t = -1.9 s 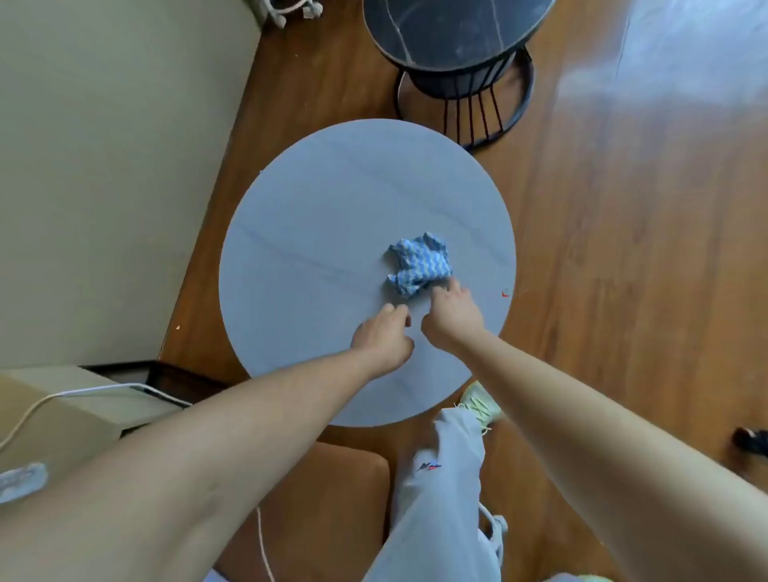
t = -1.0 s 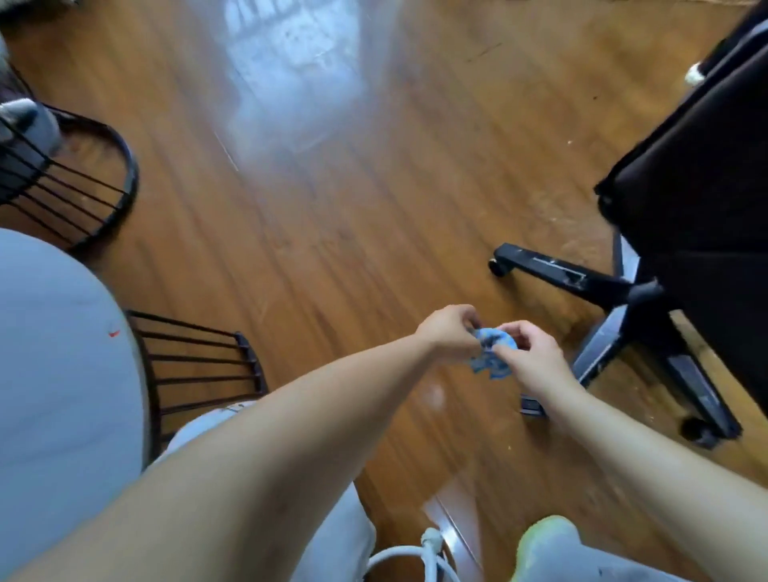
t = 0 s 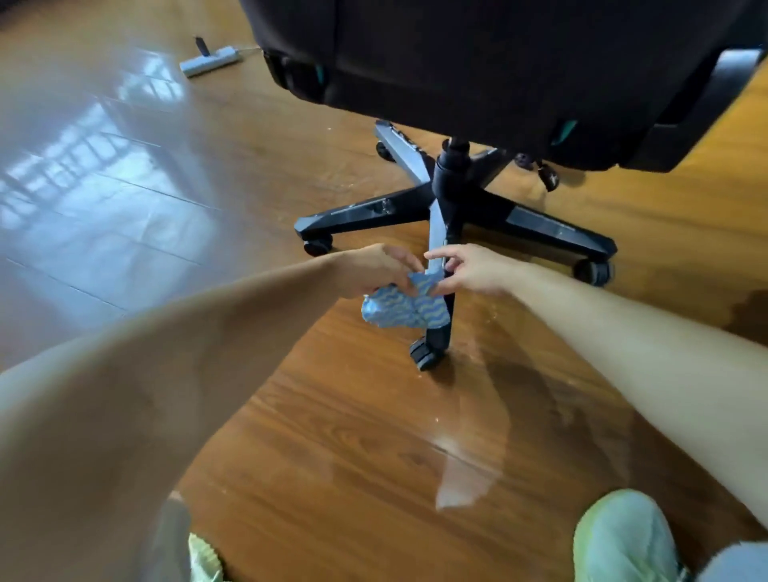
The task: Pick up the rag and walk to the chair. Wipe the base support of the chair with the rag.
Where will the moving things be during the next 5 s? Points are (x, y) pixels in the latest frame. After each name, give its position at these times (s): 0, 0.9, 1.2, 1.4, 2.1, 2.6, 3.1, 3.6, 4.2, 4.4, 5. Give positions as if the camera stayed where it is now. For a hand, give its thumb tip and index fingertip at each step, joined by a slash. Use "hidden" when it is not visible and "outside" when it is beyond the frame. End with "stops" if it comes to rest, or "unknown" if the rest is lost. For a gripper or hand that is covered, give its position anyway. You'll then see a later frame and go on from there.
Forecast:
blue and white zigzag rag: (406, 306) (423, 287) (427, 268) (442, 279) (428, 303) (435, 295) (433, 294) (453, 306) (446, 304) (447, 293) (440, 209)
left hand: (411, 296)/(421, 280) (418, 281)/(421, 278) (414, 275)/(421, 270) (432, 280)/(441, 277) (427, 290)/(441, 287) (430, 292)/(448, 273) (422, 292)/(446, 272) (434, 298)/(443, 286) (429, 284)/(427, 281) (431, 274)/(425, 269) (436, 286)/(431, 292)
right hand: (428, 293)/(423, 257) (438, 267)/(441, 261) (437, 263)/(437, 262) (467, 269)/(455, 268) (449, 258)/(449, 258) (462, 288)/(440, 267) (442, 289)/(438, 276) (474, 292)/(452, 280) (443, 295)/(445, 288) (450, 280)/(455, 272) (452, 236)/(450, 221)

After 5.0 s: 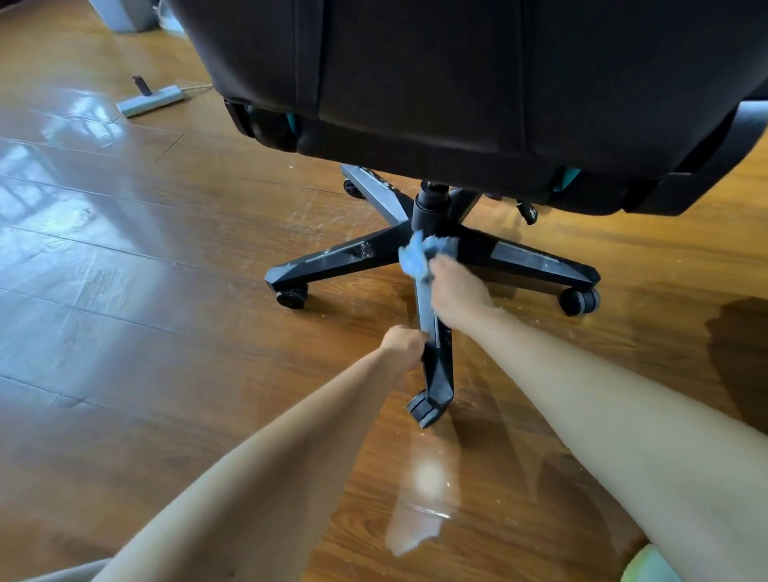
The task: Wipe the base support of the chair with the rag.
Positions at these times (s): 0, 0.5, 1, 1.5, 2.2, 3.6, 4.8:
blue and white zigzag rag: (424, 254) (415, 255) (419, 263) (424, 270) (415, 256) (421, 264) (429, 289)
right hand: (437, 280)/(432, 264) (423, 283)/(414, 256) (425, 279)/(417, 266) (427, 293)/(429, 267) (412, 278)/(414, 253) (432, 287)/(428, 258) (449, 313)/(436, 291)

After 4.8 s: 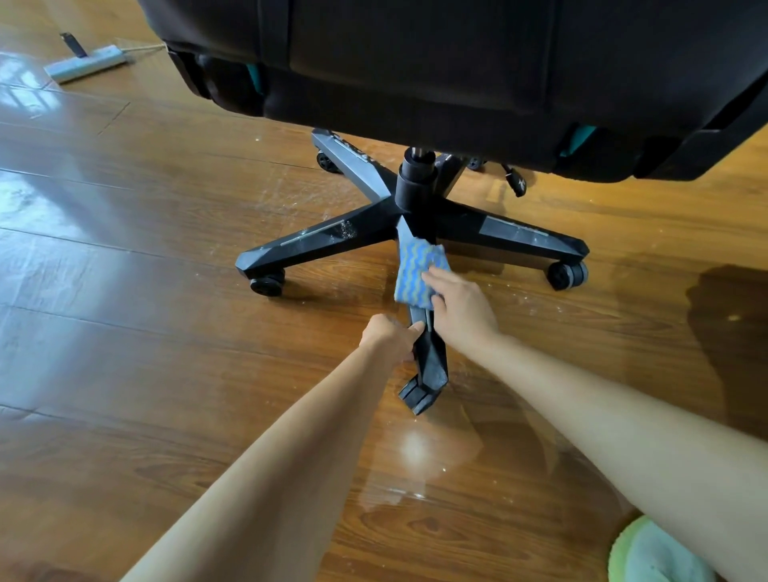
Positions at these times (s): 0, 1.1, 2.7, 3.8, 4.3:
blue and white zigzag rag: (419, 270) (420, 270) (428, 287) (431, 290) (430, 255)
left hand: (419, 324)/(406, 332) (421, 321)/(410, 332) (421, 322)/(413, 327) (418, 318)/(416, 303) (419, 325)/(401, 303)
right hand: (441, 295)/(426, 271) (444, 296)/(427, 272) (452, 311)/(438, 286) (446, 317)/(439, 294) (441, 286)/(438, 263)

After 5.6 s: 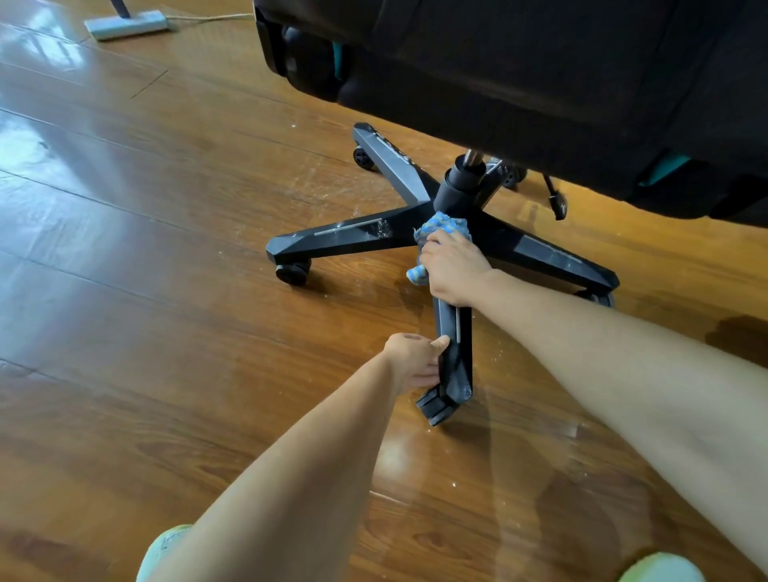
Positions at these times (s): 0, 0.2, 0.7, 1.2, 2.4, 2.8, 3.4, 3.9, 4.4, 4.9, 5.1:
blue and white zigzag rag: (434, 235) (436, 266) (436, 302) (440, 336) (443, 335) (451, 318) (469, 323) (442, 360) (454, 244) (451, 249) (461, 265)
left hand: (446, 340)/(440, 350) (440, 360)/(439, 360) (409, 375)/(421, 361) (400, 365)/(399, 356) (398, 339)/(409, 337) (397, 338)/(402, 327) (419, 343)/(434, 324) (424, 300)/(437, 310) (455, 324)/(432, 313) (454, 318)/(428, 305) (451, 318)/(428, 300)
right hand: (433, 272)/(429, 266) (442, 304)/(440, 305) (453, 343)/(444, 342) (464, 382)/(449, 377) (473, 366)/(444, 359) (486, 322)/(475, 315) (483, 355)/(470, 344) (452, 382)/(452, 360) (476, 260)/(475, 252) (475, 259)/(475, 243) (477, 287)/(467, 280)

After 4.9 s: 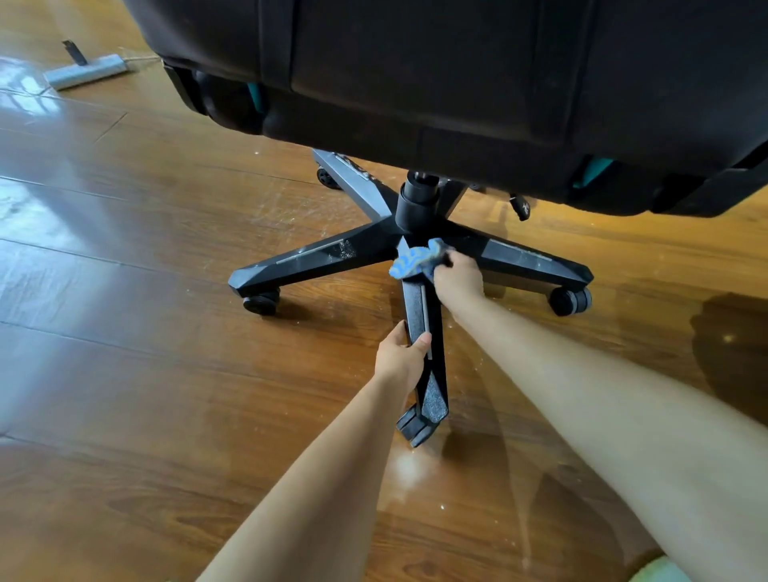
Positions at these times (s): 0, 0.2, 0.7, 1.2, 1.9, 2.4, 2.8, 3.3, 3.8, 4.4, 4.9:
blue and white zigzag rag: (418, 260) (428, 276) (441, 317) (485, 334) (483, 351) (457, 363) (441, 333) (451, 365) (459, 373) (482, 396) (483, 392)
black wheeled office chair: (428, 132) (428, 132) (428, 132) (428, 132) (428, 132) (399, 145) (345, 134) (351, 142) (395, 159) (475, 174) (480, 155)
left hand: (424, 332)/(399, 319) (421, 332)/(399, 314) (441, 363)/(393, 312) (440, 379)/(395, 323) (437, 396)/(389, 325) (376, 395)/(347, 328) (269, 369)/(270, 324) (314, 348)/(293, 320) (330, 358)/(316, 329) (589, 279)/(558, 275) (641, 254)/(588, 268)
right hand: (441, 268)/(442, 251) (446, 296)/(436, 290) (472, 326)/(474, 327) (506, 314)/(499, 316) (481, 328)/(488, 326) (449, 346)/(463, 340) (443, 318)/(443, 314) (465, 360)/(462, 347) (489, 380)/(478, 369) (520, 401)/(508, 395) (517, 393)/(511, 389)

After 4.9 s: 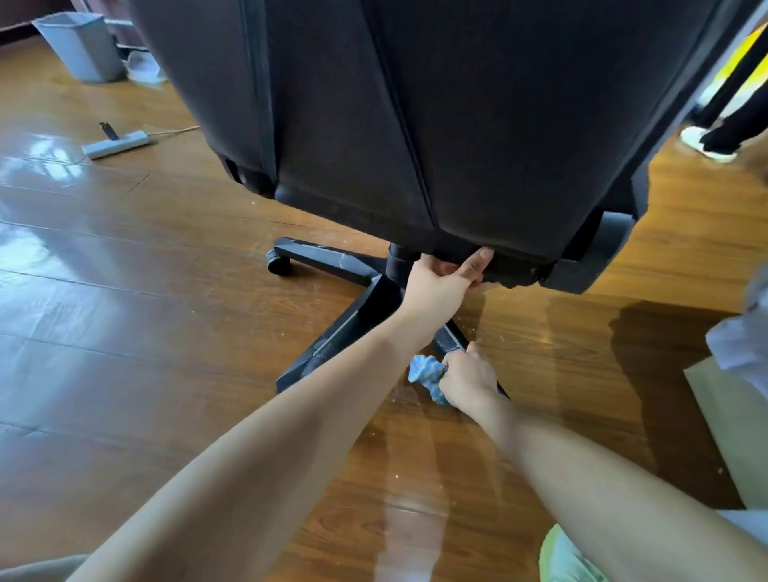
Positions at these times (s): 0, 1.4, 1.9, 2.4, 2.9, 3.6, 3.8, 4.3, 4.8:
blue and white zigzag rag: (427, 376) (407, 292) (390, 319) (384, 315) (384, 303) (386, 333) (388, 326) (391, 363) (406, 360)
black wheeled office chair: (408, 198) (399, 210) (389, 221) stops
left hand: (486, 252)/(469, 267) (390, 237)/(398, 240) (383, 237)/(387, 244) (374, 345)/(378, 337) (394, 358)/(387, 359) (394, 364)/(396, 364) (397, 360)/(398, 367) (386, 387)/(390, 382) (391, 349)/(387, 361)
right hand: (452, 374)/(449, 373) (413, 292)/(416, 280) (412, 343)/(397, 331) (410, 334)/(391, 316) (408, 330)/(395, 306) (400, 352)/(389, 335) (398, 341)/(379, 319) (421, 375)/(399, 368) (416, 353)/(429, 356)

